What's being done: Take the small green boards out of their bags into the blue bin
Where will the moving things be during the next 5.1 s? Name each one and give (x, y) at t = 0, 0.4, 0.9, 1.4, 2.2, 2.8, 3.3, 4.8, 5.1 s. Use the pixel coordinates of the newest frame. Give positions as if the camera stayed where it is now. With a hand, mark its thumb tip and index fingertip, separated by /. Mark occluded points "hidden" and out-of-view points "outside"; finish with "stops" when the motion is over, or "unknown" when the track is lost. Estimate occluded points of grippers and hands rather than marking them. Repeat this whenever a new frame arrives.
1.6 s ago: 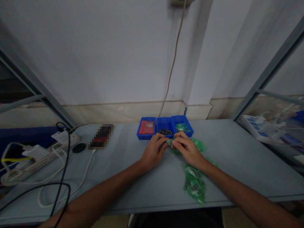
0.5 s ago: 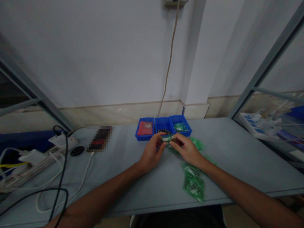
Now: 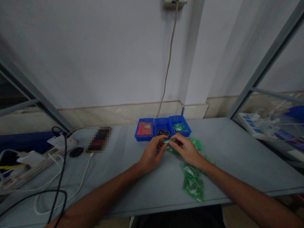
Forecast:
left hand: (166, 145)/(167, 138) (165, 144)/(166, 137) (166, 145)/(166, 138) (164, 142)/(164, 144) (161, 139)/(161, 145) (167, 148)/(166, 134) (163, 140)/(161, 150) (165, 142)/(161, 148) (165, 143)/(164, 146)
right hand: (170, 142)/(169, 143) (170, 143)/(169, 143) (170, 143)/(170, 143) (171, 141)/(171, 136) (171, 145)/(169, 141) (171, 139)/(173, 139) (172, 140)/(170, 137) (170, 143)/(171, 141) (171, 141)/(172, 138)

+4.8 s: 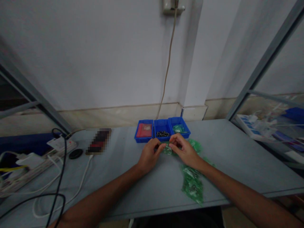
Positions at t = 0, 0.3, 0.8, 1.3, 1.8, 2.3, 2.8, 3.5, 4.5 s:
left hand: (164, 144)/(160, 150) (165, 145)/(164, 147) (164, 144)/(162, 148) (165, 144)/(164, 138) (166, 146)/(166, 140) (165, 146)/(167, 141) (166, 147)/(168, 144) (166, 147)/(168, 144) (162, 142)/(164, 140)

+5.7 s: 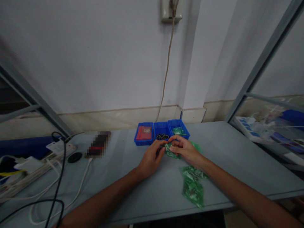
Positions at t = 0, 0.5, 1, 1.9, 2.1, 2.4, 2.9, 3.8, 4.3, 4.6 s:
left hand: (165, 149)/(168, 144) (162, 147)/(165, 139) (162, 147)/(166, 139) (162, 146)/(165, 139) (161, 145)/(162, 138) (162, 146)/(161, 137) (162, 146)/(161, 137) (162, 146)/(161, 138) (165, 150)/(165, 142) (165, 151)/(167, 145)
right hand: (170, 148)/(169, 142) (169, 146)/(168, 143) (169, 147)/(171, 148) (169, 148)/(173, 145) (170, 145)/(169, 143) (169, 144)/(172, 147) stops

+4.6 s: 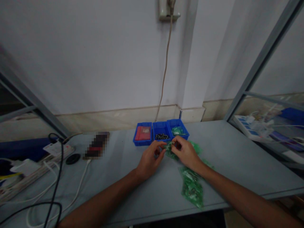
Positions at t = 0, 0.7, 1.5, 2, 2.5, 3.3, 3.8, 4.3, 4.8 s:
left hand: (164, 151)/(166, 145) (166, 153)/(168, 152) (160, 146)/(162, 145) (160, 145)/(162, 144) (159, 144)/(159, 140) (162, 147)/(161, 142) stops

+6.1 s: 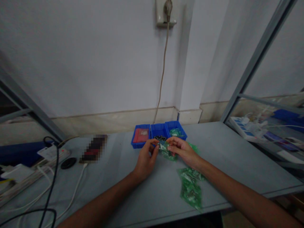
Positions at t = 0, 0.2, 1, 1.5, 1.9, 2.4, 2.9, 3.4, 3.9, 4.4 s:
left hand: (158, 146)/(158, 143) (158, 146)/(158, 143) (158, 147)/(158, 143) (159, 147)/(158, 142) (159, 147)/(159, 142) (161, 152)/(165, 143) (162, 147)/(161, 155) (159, 145)/(160, 154) (164, 152)/(163, 139) (162, 149)/(164, 150)
right hand: (167, 148)/(167, 144) (168, 147)/(167, 143) (167, 148)/(168, 143) (168, 146)/(168, 142) (168, 145)/(168, 142) (169, 144)/(169, 142) (167, 147)/(169, 145) (169, 147)/(166, 145) (171, 141)/(174, 146) (171, 141)/(169, 148)

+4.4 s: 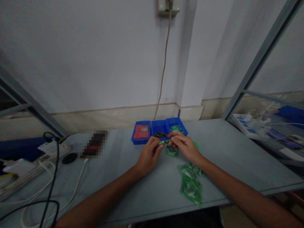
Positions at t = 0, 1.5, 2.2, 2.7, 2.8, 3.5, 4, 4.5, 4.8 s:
small green circuit board in a clear bag: (165, 142) (170, 148) (170, 150) (170, 150) (170, 150) (166, 146) (163, 145) (166, 142) (166, 141)
left hand: (162, 146)/(164, 147) (162, 151)/(165, 142) (164, 152)/(166, 146) (166, 153)/(167, 146) (167, 155)/(168, 146) (163, 147)/(164, 146) (160, 144)/(159, 148) (163, 147)/(162, 140) (161, 148)/(165, 140)
right hand: (172, 138)/(169, 145) (169, 140)/(177, 145) (169, 140)/(175, 148) (169, 140)/(175, 149) (169, 140)/(175, 149) (170, 140)/(171, 149) (165, 147)/(169, 150) (170, 140)/(171, 138) (171, 139)/(172, 138)

